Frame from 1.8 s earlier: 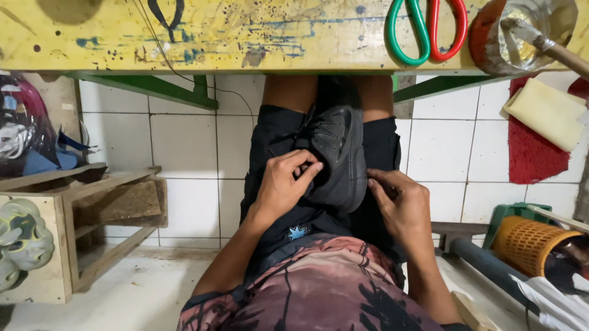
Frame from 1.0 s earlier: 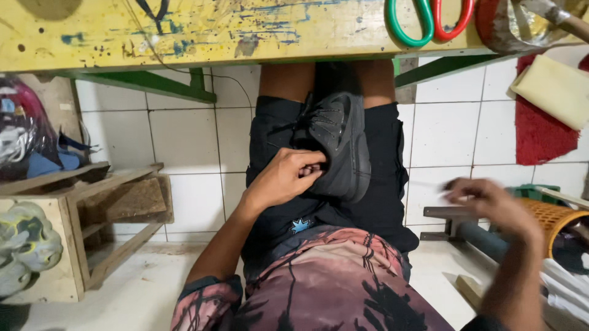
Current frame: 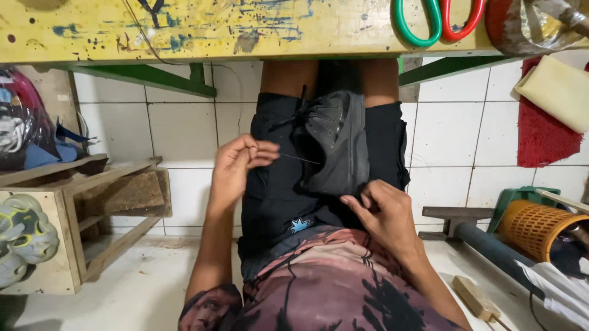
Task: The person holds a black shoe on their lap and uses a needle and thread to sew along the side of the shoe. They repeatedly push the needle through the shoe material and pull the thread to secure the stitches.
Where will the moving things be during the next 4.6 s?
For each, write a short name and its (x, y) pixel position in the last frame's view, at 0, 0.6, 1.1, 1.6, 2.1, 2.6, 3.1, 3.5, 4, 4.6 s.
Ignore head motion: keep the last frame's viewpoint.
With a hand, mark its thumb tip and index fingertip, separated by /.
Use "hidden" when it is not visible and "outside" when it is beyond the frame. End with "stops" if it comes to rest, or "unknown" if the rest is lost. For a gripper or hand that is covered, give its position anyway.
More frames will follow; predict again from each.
needle with thread: (296, 158) hidden hidden hidden (405, 182) (366, 182) (365, 180) (363, 180) (362, 177) hidden
left hand: (250, 149)/(256, 158) (332, 172)/(335, 174) (327, 172)/(339, 168) (339, 172)/(326, 178) (329, 169)/(322, 179) (344, 193)/(319, 186) (344, 192)/(326, 187) (343, 191)/(328, 188) (346, 192)/(333, 183) (345, 188)/(335, 179)
right hand: (344, 199)/(368, 209) (352, 199)/(368, 182) (353, 200)/(374, 197) (358, 197)/(379, 189) (398, 189)/(403, 168) (369, 191)/(365, 185) (372, 187)/(365, 183) (375, 188)/(366, 185) (367, 188)/(369, 189) (361, 184)/(364, 180)

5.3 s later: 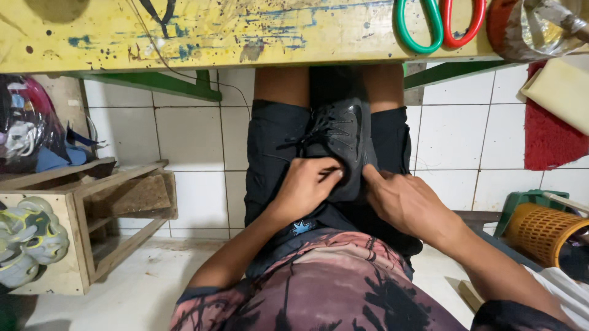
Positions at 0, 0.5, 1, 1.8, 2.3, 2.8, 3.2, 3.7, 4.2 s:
black shoe: (343, 147) (344, 147) (351, 148) (355, 148) (354, 146) (347, 146) (341, 141) stops
needle with thread: hidden hidden hidden (391, 181) (386, 167) (420, 171) (438, 173) (387, 166) (302, 165)
left hand: (344, 175)/(343, 177) (341, 178)/(350, 178) (344, 177)/(353, 174) (345, 169)/(344, 170) (340, 158)/(344, 158) (336, 165)/(341, 163) (324, 143)/(331, 141) (329, 155)/(314, 170) (255, 151)/(263, 169)
right hand: (375, 194)/(373, 189) (374, 194)/(374, 188) (382, 184)/(390, 186) (403, 183)/(398, 191) (388, 181)/(385, 174) (376, 175)/(375, 174) (464, 193)/(466, 196) (428, 177)/(429, 159) (358, 190)/(389, 190)

